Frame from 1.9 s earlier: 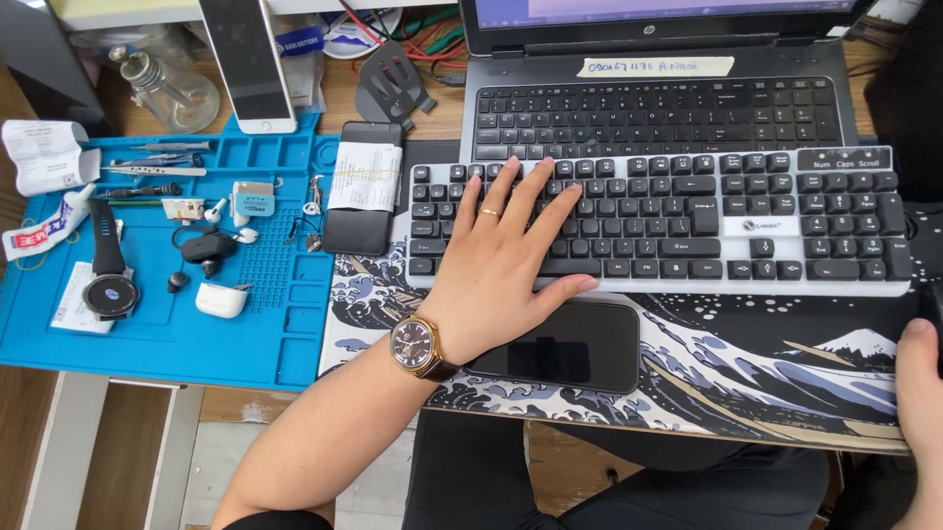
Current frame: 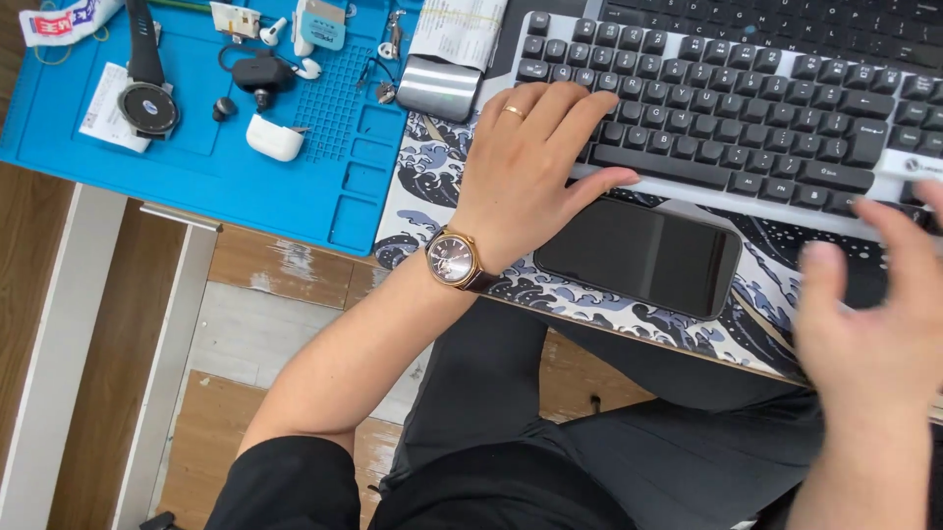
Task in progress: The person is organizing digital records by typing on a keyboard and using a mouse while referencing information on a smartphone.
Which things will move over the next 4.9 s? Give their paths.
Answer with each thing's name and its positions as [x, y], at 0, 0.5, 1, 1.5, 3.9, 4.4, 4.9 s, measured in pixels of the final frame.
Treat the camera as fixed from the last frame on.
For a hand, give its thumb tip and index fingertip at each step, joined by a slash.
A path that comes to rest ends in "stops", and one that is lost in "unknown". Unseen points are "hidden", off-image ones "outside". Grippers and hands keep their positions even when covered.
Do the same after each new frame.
left hand: [636, 174]/[610, 108] [641, 169]/[610, 111] [653, 171]/[622, 84] [647, 164]/[635, 83] [634, 137]/[631, 83] [624, 144]/[620, 87] [613, 146]/[607, 98]
right hand: [856, 240]/[886, 218] [695, 191]/[708, 168] [732, 195]/[760, 157] [803, 184]/[864, 114] unknown

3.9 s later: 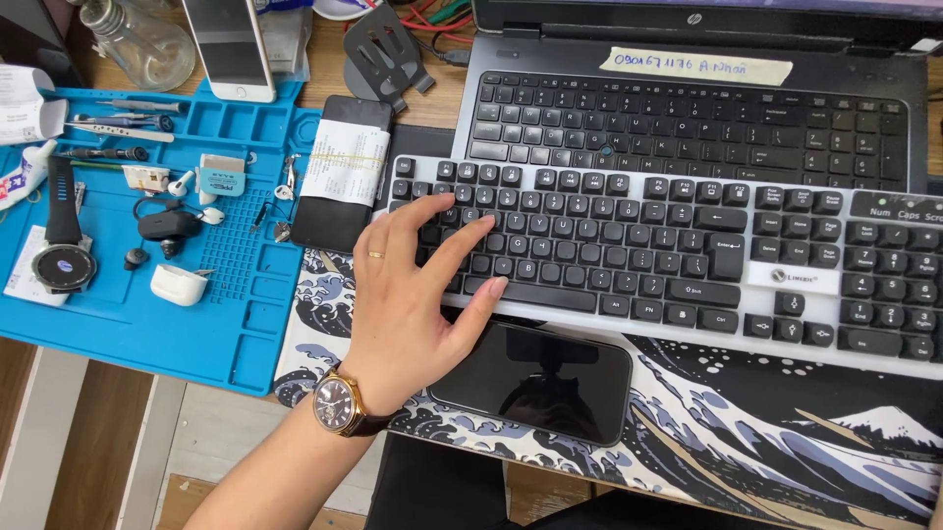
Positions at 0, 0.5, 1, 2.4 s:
left hand: [498, 278]/[489, 226] [486, 288]/[477, 232] [477, 289]/[467, 242] [459, 288]/[455, 262]

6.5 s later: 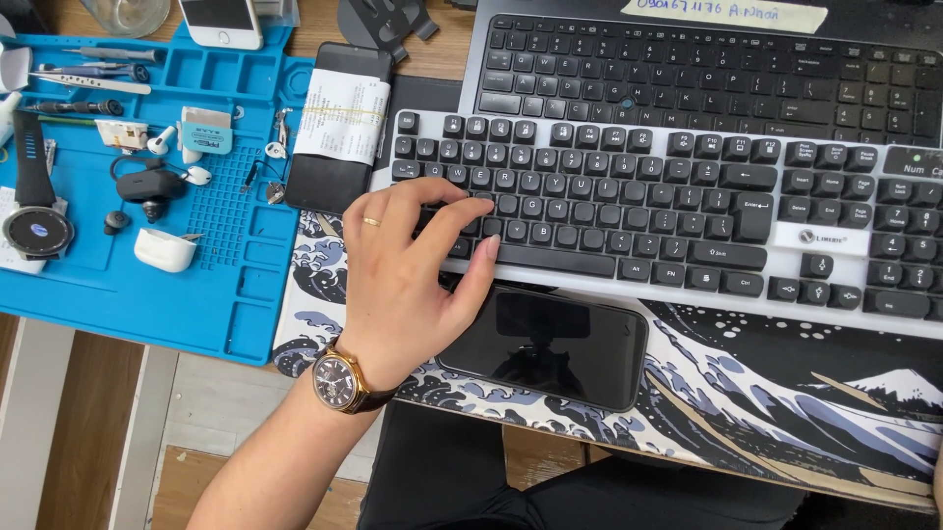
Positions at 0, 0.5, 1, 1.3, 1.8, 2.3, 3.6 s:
left hand: [490, 236]/[486, 209] [485, 240]/[483, 214] [477, 242]/[476, 220] [474, 245]/[470, 221] [473, 252]/[469, 223] [469, 253]/[467, 225] [530, 298]/[508, 191]

